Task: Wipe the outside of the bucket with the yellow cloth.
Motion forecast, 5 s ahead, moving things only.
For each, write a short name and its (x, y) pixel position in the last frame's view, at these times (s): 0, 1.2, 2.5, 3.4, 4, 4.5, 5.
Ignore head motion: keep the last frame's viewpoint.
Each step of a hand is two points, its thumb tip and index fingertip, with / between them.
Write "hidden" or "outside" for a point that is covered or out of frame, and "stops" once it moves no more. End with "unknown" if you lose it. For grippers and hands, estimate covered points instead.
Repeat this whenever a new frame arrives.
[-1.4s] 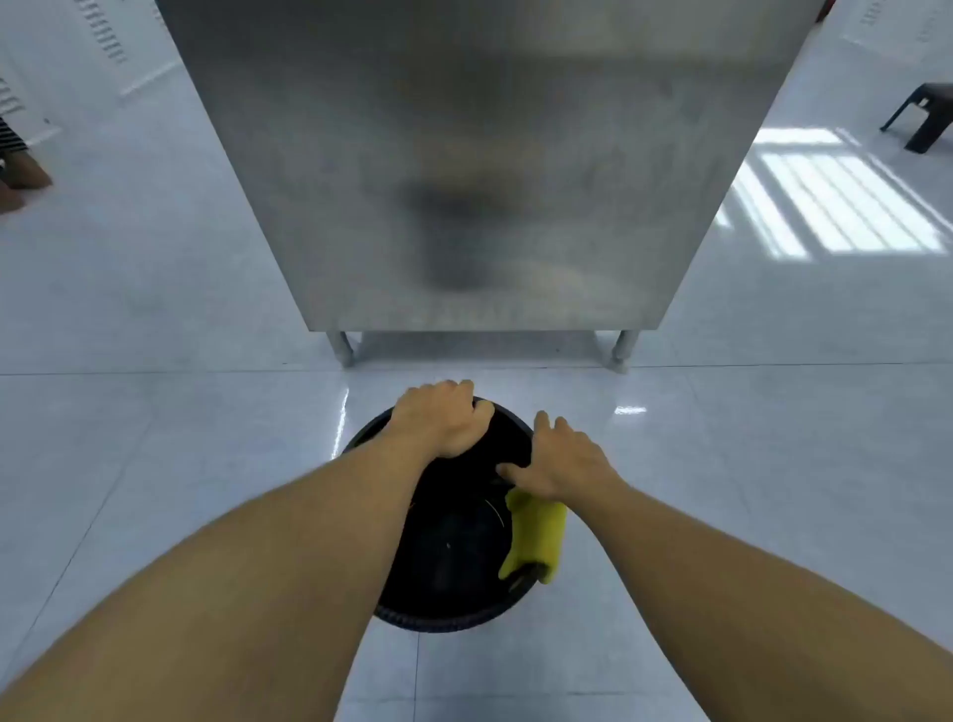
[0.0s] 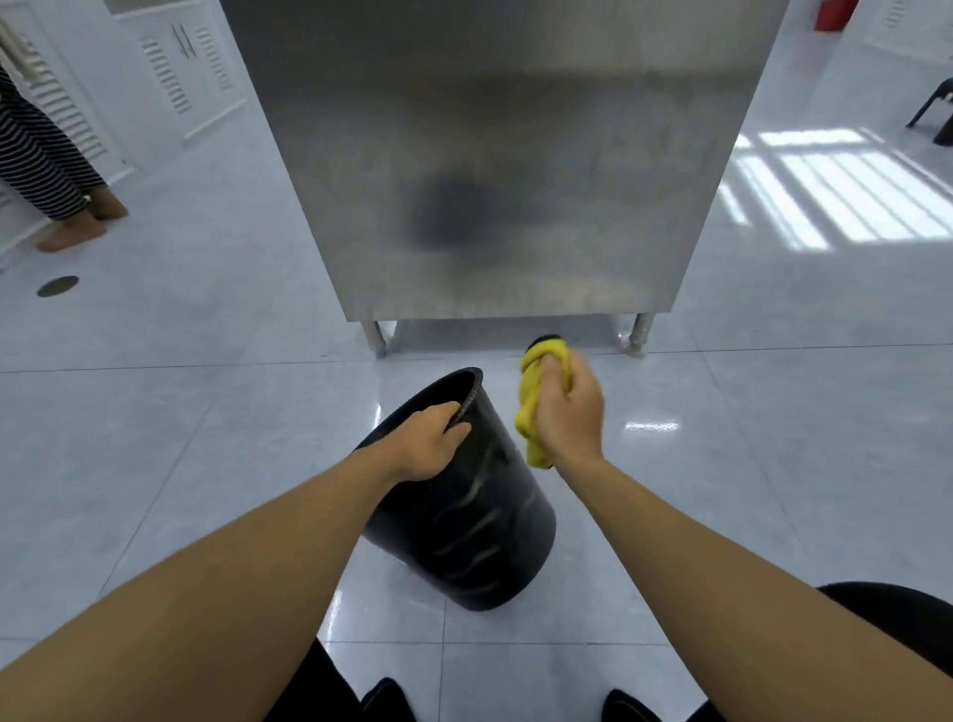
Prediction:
black bucket: (465, 499) (442, 492) (448, 478) (453, 462) (452, 456) (459, 448) (451, 452)
yellow cloth: (536, 399) (470, 410) (495, 424) (468, 424) (518, 474) (455, 438) (484, 419)
left hand: (468, 421)/(461, 437) (424, 384)/(432, 406) (427, 383)/(430, 368) (415, 390)/(420, 356) (404, 391)/(398, 385) (415, 396)/(417, 372) (417, 384)/(413, 361)
right hand: (553, 358)/(538, 366) (453, 428)/(453, 403) (476, 431)/(485, 405) (429, 425)/(429, 401) (522, 457)/(517, 455) (417, 431)/(440, 393) (452, 429)/(458, 399)

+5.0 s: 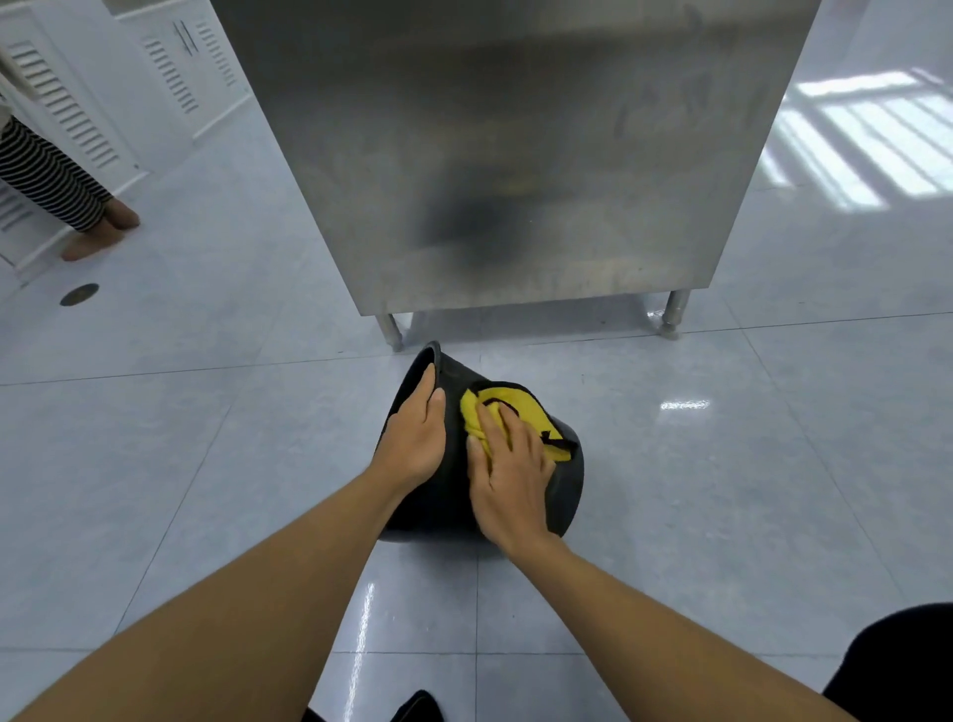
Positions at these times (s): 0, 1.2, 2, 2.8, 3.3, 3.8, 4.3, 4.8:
black bucket: (476, 459) (477, 479) (485, 469) (490, 458) (489, 456) (491, 478) (483, 481) (497, 476)
yellow cloth: (511, 421) (559, 449) (490, 431) (494, 430) (576, 476) (508, 438) (555, 452) (510, 435)
left hand: (436, 385)/(431, 360) (438, 414)/(428, 389) (449, 411)/(442, 387) (443, 409)/(446, 369) (449, 393)/(441, 372) (457, 397)/(441, 362) (451, 408)/(455, 379) (461, 409)/(466, 368)
right hand: (477, 434)/(481, 400) (540, 461)/(548, 432) (454, 441)/(467, 395) (453, 437)/(465, 390) (575, 464)/(593, 435) (482, 428)/(491, 392) (534, 439)/(543, 410) (473, 431)/(482, 392)

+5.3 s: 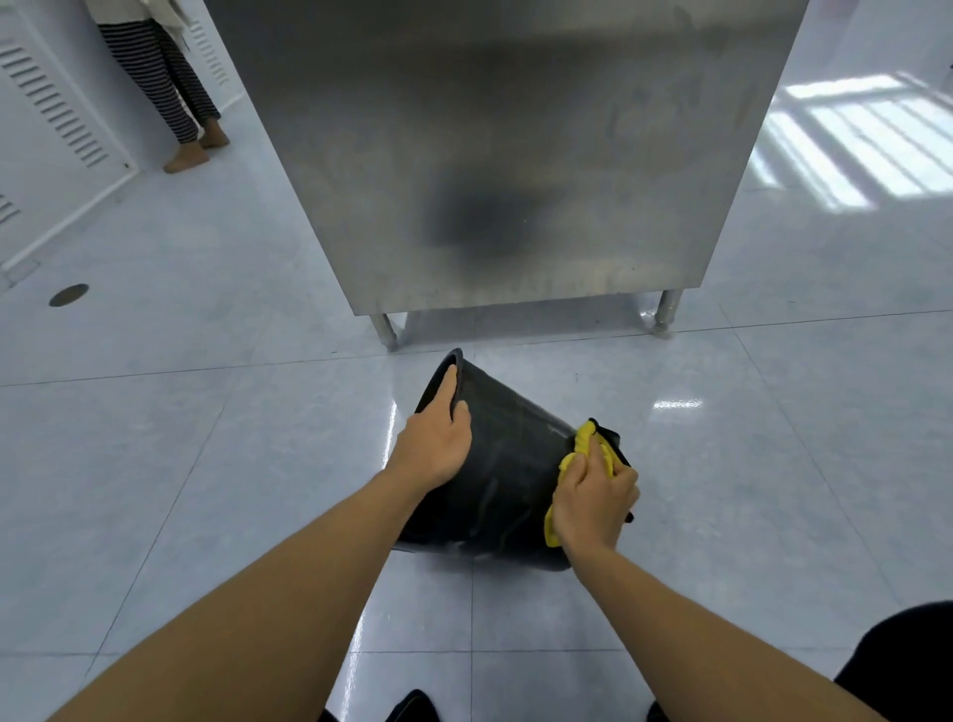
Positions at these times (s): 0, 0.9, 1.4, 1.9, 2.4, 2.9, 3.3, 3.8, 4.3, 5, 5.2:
black bucket: (491, 469) (494, 466) (487, 464) (483, 481) (484, 479) (492, 473) (496, 470) (497, 473) (479, 472) (478, 460) (479, 449)
yellow cloth: (584, 464) (510, 469) (506, 419) (554, 461) (559, 460) (524, 451) (559, 460) (520, 443) (570, 484) (485, 433) (491, 428)
left hand: (461, 398)/(452, 358) (452, 399)/(440, 387) (460, 422)/(473, 387) (444, 411)/(456, 410) (446, 404)/(439, 389) (455, 435)/(457, 424) (455, 420)/(458, 407) (459, 425)/(454, 411) (450, 376)/(441, 400) (467, 434)/(448, 397) (465, 442)/(482, 417)
right hand: (583, 454)/(595, 430) (471, 496)/(479, 450) (491, 417)/(501, 384) (543, 441)/(550, 409) (535, 440)/(546, 411) (504, 438)/(514, 403) (541, 443)/(556, 413) (500, 435)/(508, 398) (580, 469)/(584, 458) (469, 430)/(484, 392) (474, 428)/(498, 384)

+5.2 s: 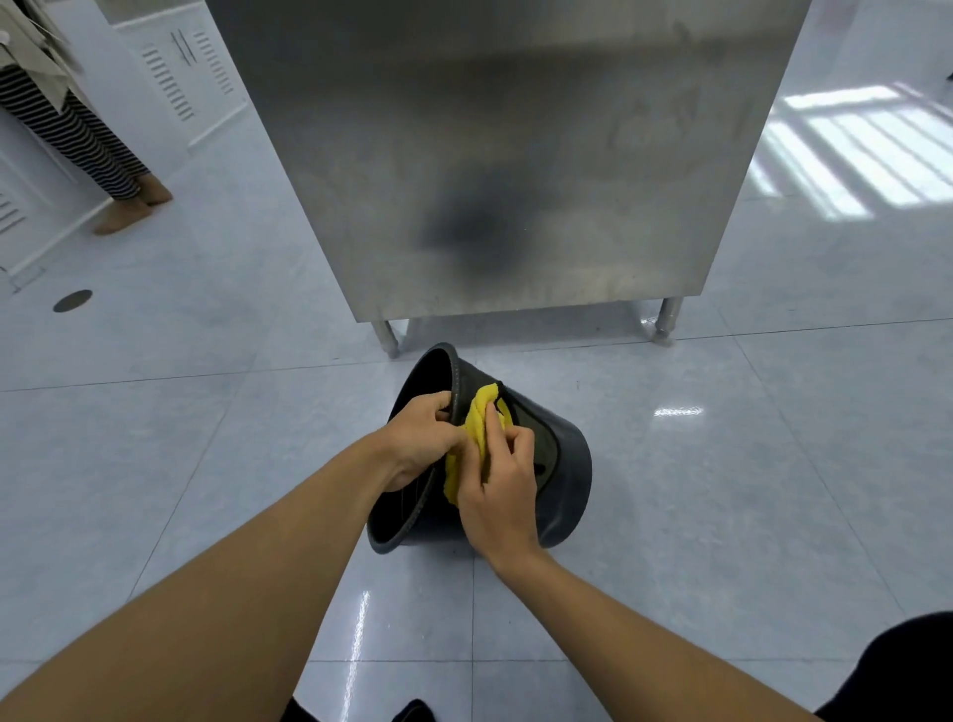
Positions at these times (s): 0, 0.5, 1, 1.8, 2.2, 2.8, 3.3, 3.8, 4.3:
black bucket: (479, 457) (492, 453) (479, 480) (475, 478) (475, 468) (467, 483) (472, 478) (471, 475) (467, 463)
yellow cloth: (491, 436) (497, 431) (538, 470) (555, 479) (547, 472) (486, 473) (465, 475) (550, 500) (503, 481)
left hand: (466, 450)/(483, 424) (472, 404)/(489, 387) (437, 398)/(447, 403) (441, 419)/(430, 399) (437, 410)/(429, 365) (436, 398)/(423, 370) (420, 409)/(413, 406) (428, 397)/(417, 387) (447, 391)/(442, 381)
right hand: (474, 436)/(498, 392) (482, 422)/(505, 385) (530, 453)/(547, 421) (538, 462)/(559, 437) (533, 463)/(553, 441) (467, 466)/(483, 419) (432, 477)/(445, 431) (556, 477)/(574, 463) (491, 462)/(505, 446)

